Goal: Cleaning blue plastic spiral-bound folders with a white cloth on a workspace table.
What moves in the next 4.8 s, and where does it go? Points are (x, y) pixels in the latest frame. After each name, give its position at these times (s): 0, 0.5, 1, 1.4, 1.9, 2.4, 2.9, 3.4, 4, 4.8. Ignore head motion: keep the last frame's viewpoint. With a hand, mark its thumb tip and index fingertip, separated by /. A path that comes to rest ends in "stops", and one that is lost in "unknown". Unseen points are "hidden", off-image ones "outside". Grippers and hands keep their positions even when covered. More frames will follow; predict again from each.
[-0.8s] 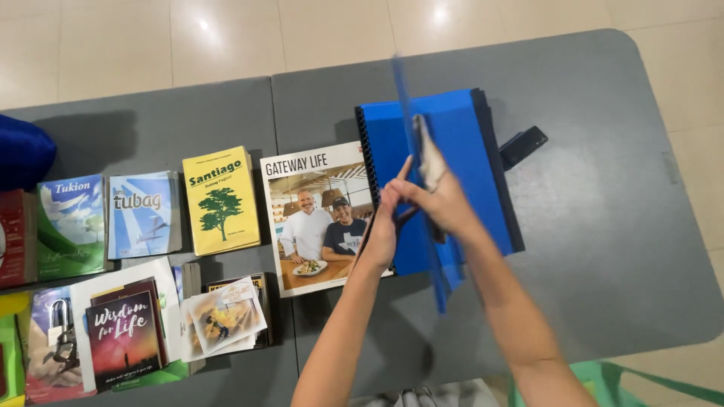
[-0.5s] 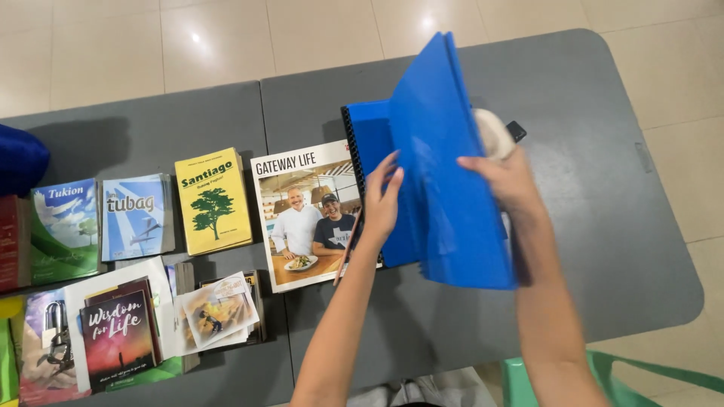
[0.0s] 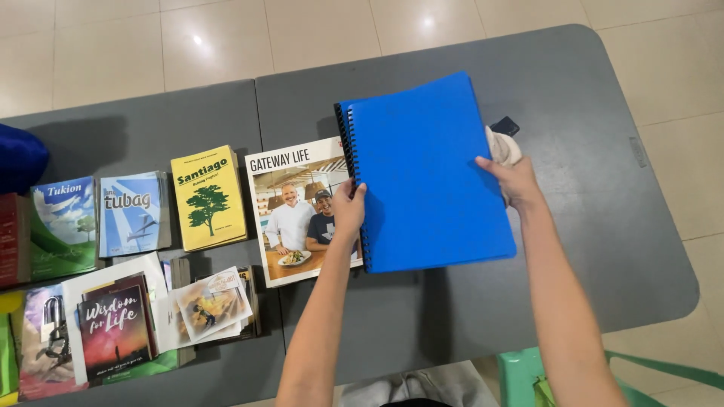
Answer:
blue spiral-bound folder: (428, 175) (414, 173) (409, 174) (411, 174) (422, 175) (408, 171) stops
white cloth: (503, 149) (471, 138) (494, 161) (484, 182) (492, 192) (537, 180) (527, 203) (536, 206) (519, 187) (292, 305)
small black rectangular device: (505, 128) (505, 128) (505, 128) (505, 128) (505, 128) (505, 128) (505, 128) (521, 163) (507, 187) (263, 318)
left hand: (364, 184)/(359, 177) (359, 180)/(349, 177) (361, 181)/(342, 177) (378, 188)/(346, 177) (385, 194)/(350, 177) (476, 182)/(474, 155) (498, 171)/(493, 143) (514, 188)/(490, 165) (505, 215)/(475, 175) (289, 324)/(249, 305)
right hand: (477, 160)/(485, 142) (454, 160)/(470, 140) (491, 166)/(498, 155) (464, 189)/(478, 177) (471, 196)/(479, 193) (533, 190)/(542, 179) (504, 211)/(530, 183) (516, 211)/(535, 185) (521, 197)/(517, 179) (291, 319)/(292, 297)

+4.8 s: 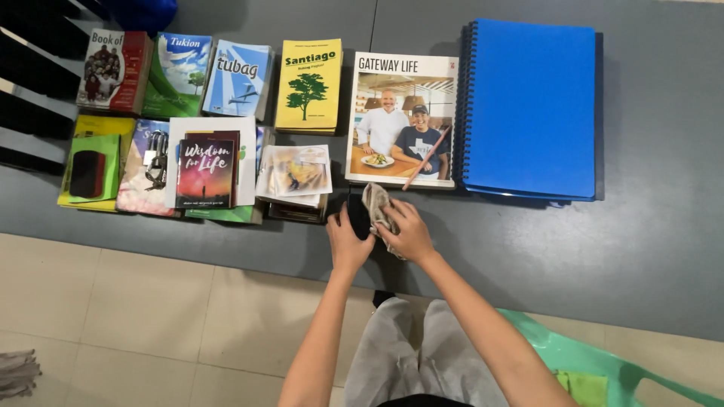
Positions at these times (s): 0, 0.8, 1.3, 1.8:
blue spiral-bound folder: (531, 110) (531, 110) (528, 126) (535, 131)
small black rectangular device: (358, 215) (364, 235) stops
left hand: (373, 232)/(344, 202) (449, 181)/(438, 163) (478, 128)/(447, 115) (495, 135)/(456, 128)
right hand: (380, 226)/(386, 207) (501, 183)/(504, 172) (589, 148)/(615, 136) (604, 147)/(601, 142)

